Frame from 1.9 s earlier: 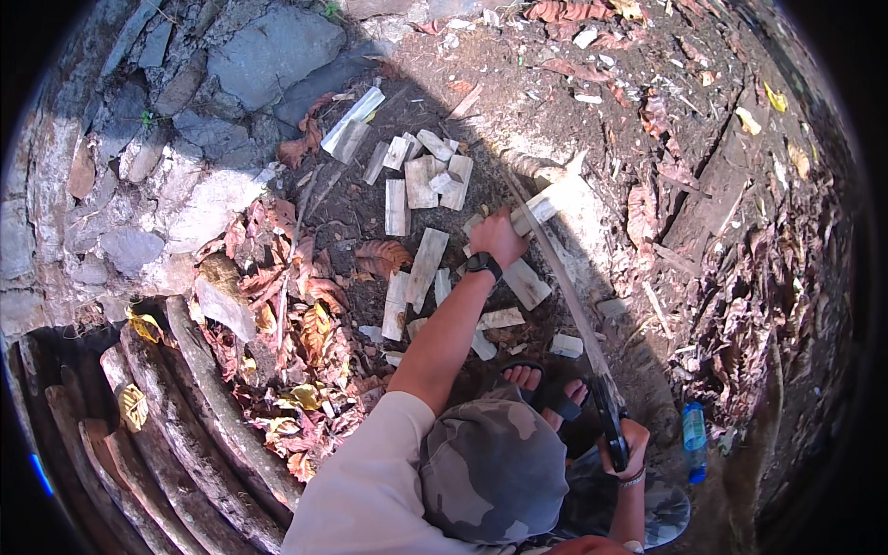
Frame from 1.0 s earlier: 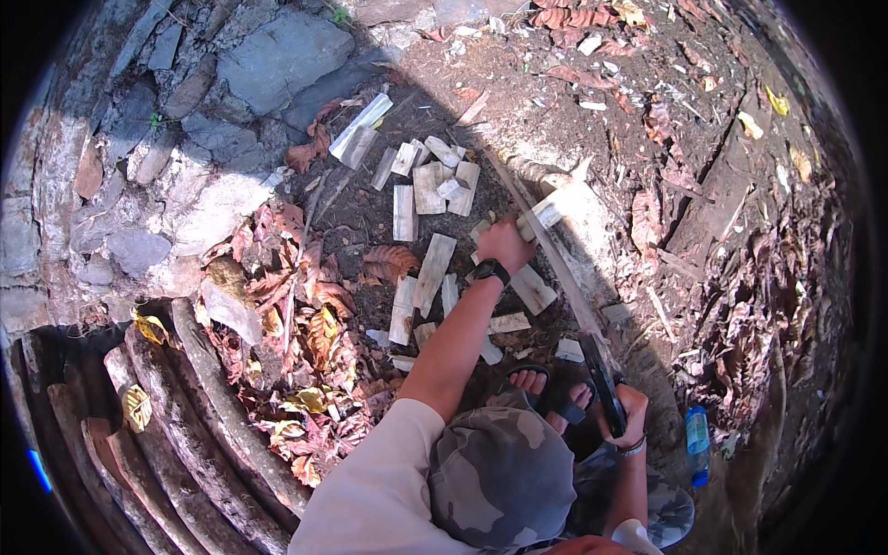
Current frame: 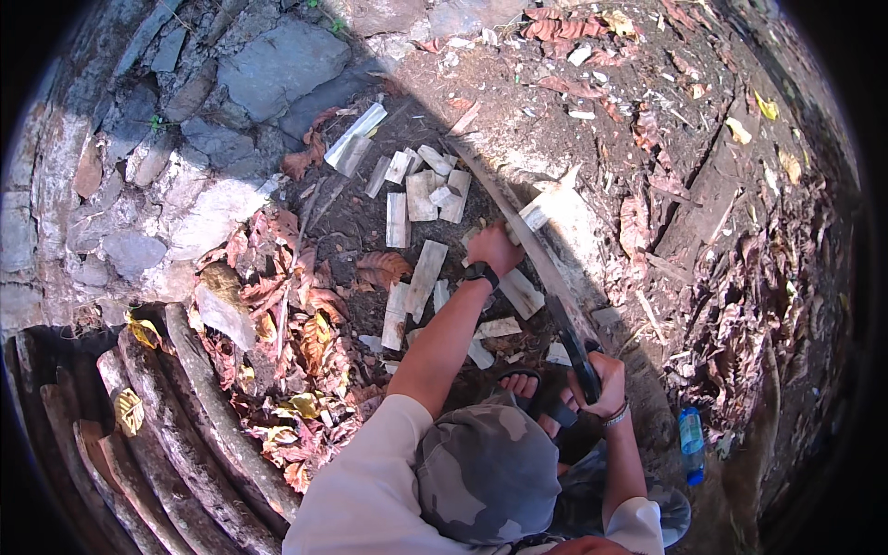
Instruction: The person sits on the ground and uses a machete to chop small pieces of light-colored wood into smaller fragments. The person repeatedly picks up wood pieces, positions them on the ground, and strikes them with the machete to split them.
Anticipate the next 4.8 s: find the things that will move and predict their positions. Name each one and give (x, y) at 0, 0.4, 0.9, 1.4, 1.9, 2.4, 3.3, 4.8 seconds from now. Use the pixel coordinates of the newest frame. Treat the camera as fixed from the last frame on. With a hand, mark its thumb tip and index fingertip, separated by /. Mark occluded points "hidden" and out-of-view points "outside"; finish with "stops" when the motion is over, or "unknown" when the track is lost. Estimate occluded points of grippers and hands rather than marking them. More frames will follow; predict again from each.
hand saw with black handle: (547, 275) (572, 325) (552, 290) (561, 290) (585, 327) (591, 343) (541, 266) (582, 326)
right hand: (577, 380)/(589, 380) (593, 432)/(601, 432) (573, 398)/(580, 394) (589, 396)/(604, 396) (611, 445)/(622, 443) (616, 463)/(627, 460) (575, 372)/(586, 372) (609, 442)/(620, 439)

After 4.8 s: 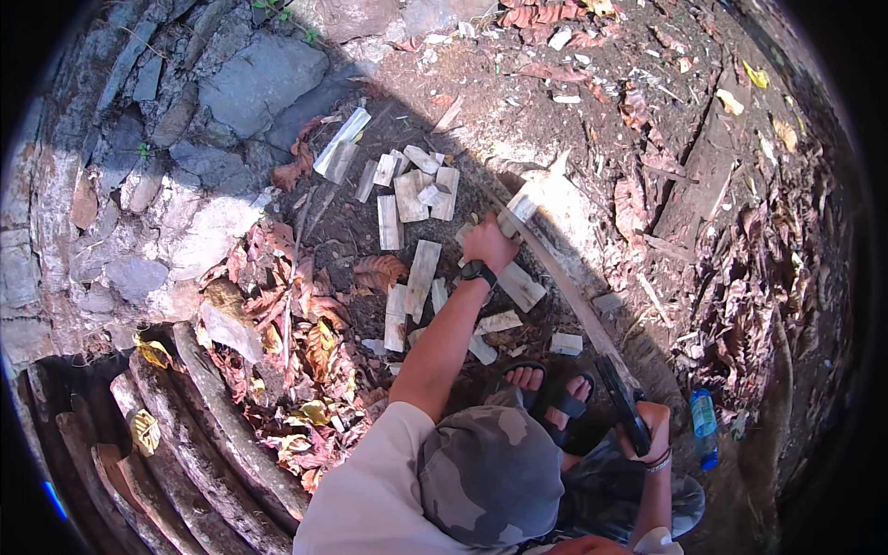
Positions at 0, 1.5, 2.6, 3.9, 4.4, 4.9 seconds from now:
hand saw with black handle: (583, 316) (585, 332) (568, 309) (638, 272) stops
pale wood piece with a saw cut: (511, 218) (512, 221) (515, 219) (560, 258) (584, 315) (587, 349)
left hand: (516, 241)/(496, 224) (514, 240)/(495, 222) (511, 242)/(495, 222) (546, 279)/(533, 254) (561, 314)/(571, 294) (568, 340)/(578, 335)
right hand: (618, 432)/(628, 429) (618, 445)/(630, 441) (607, 430)/(620, 427) (618, 377)/(625, 362) (607, 341)/(629, 291) (605, 373)/(624, 354)

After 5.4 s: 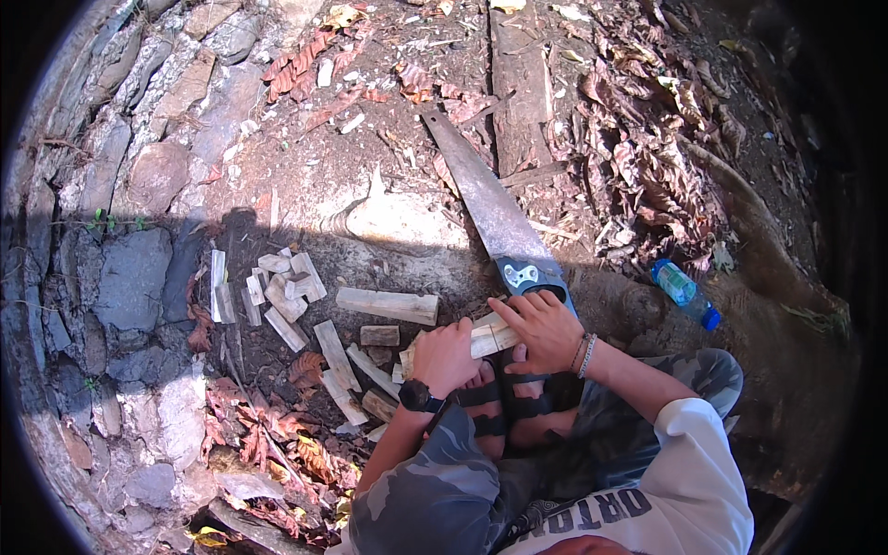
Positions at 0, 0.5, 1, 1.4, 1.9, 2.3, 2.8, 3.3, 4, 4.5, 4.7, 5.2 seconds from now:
hand saw with black handle: (501, 225) (495, 221) (512, 223) (480, 262) (422, 294) (430, 289) (419, 282) (443, 287) (458, 290) (455, 294) (420, 278) (409, 275)
pale wood piece with a saw cut: (477, 340) (379, 265) (382, 266) (383, 264) (384, 254) (391, 258) (390, 255) (380, 255) (382, 255) (381, 256) (382, 251) (387, 250)
left hand: (475, 354)/(462, 336) (397, 273)/(369, 272) (399, 278)/(373, 280) (397, 280)/(374, 282) (396, 286)/(376, 283) (400, 285)/(378, 281) (401, 283)/(379, 281) (390, 273)/(368, 275) (389, 272)/(368, 272) stops
right hand: (511, 356)/(508, 309) (525, 335)/(533, 305) (538, 333)/(554, 308) (547, 342)/(557, 335) (522, 358)/(532, 348) (530, 355)/(538, 346) (519, 345)/(531, 328) (548, 351)/(556, 336) (564, 356)/(575, 338) (563, 357)/(570, 343) (526, 347)/(533, 331) (505, 340)/(518, 329)

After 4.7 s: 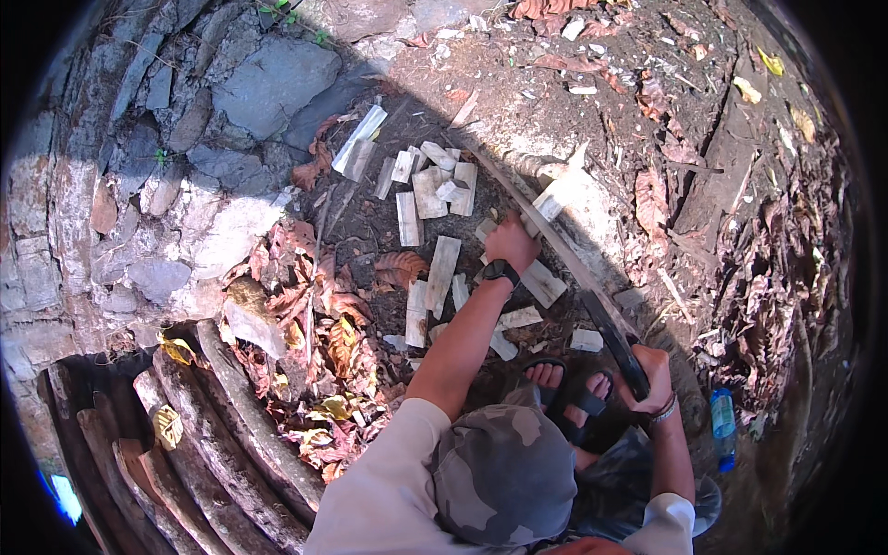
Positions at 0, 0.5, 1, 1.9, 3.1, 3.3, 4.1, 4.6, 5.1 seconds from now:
hand saw with black handle: (572, 264) (564, 255) (565, 257) (575, 273) (616, 331) (594, 296) (568, 264) (576, 264) (572, 275)
right hand: (616, 383)/(630, 375) (606, 366)/(622, 365) (605, 365)/(612, 359) (614, 387)/(628, 382) (645, 449)/(661, 442) (636, 414)/(651, 406) (612, 375)/(627, 369) (618, 378)/(629, 371) (610, 387)/(617, 376)

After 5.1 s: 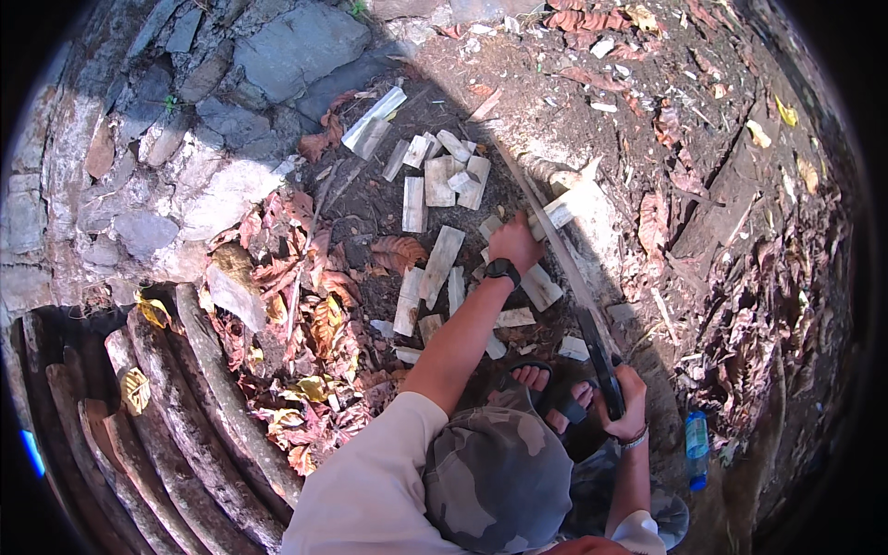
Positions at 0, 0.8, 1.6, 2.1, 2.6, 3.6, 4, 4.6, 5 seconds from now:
hand saw with black handle: (573, 280) (585, 287) (580, 295) (584, 293) (591, 298) (605, 327) (581, 294) (600, 314) (591, 298)
pale wood piece with a saw cut: (547, 221) (551, 225) (529, 217) (515, 207) (521, 210) (521, 210) (525, 223) (524, 216) (519, 214)
left hand: (539, 240)/(522, 224) (549, 247)/(534, 221) (521, 244)/(509, 222) (507, 239)/(494, 217) (508, 250)/(499, 227) (506, 243)/(496, 226) (504, 253)/(500, 235) stops
right hand: (598, 394)/(606, 384) (613, 414)/(633, 374) (617, 416)/(634, 406) (616, 410)/(629, 399) (615, 411)/(629, 403) (637, 441)/(650, 431) (607, 417)/(620, 404) (637, 436)/(649, 425) (622, 414)/(635, 403)

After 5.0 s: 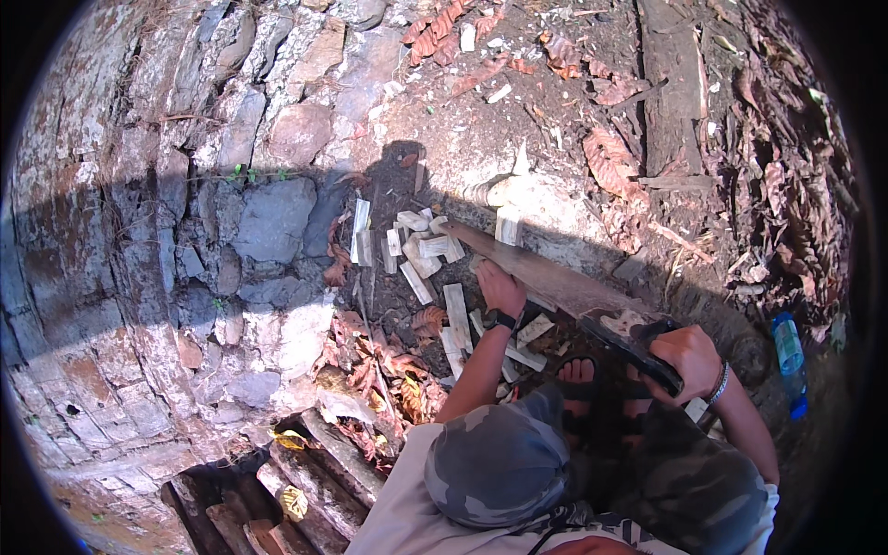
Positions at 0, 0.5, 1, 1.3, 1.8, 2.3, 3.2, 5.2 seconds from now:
hand saw with black handle: (566, 289) (557, 286) (577, 291) (581, 298) (593, 305) (607, 309) (593, 301) (535, 279)
right hand: (654, 383)/(664, 365) (645, 382)/(654, 364) (667, 388)/(680, 368) (669, 396)/(680, 379) (684, 402)/(694, 388) (693, 415)/(706, 397) (681, 402)/(694, 385) (622, 365)/(632, 347)

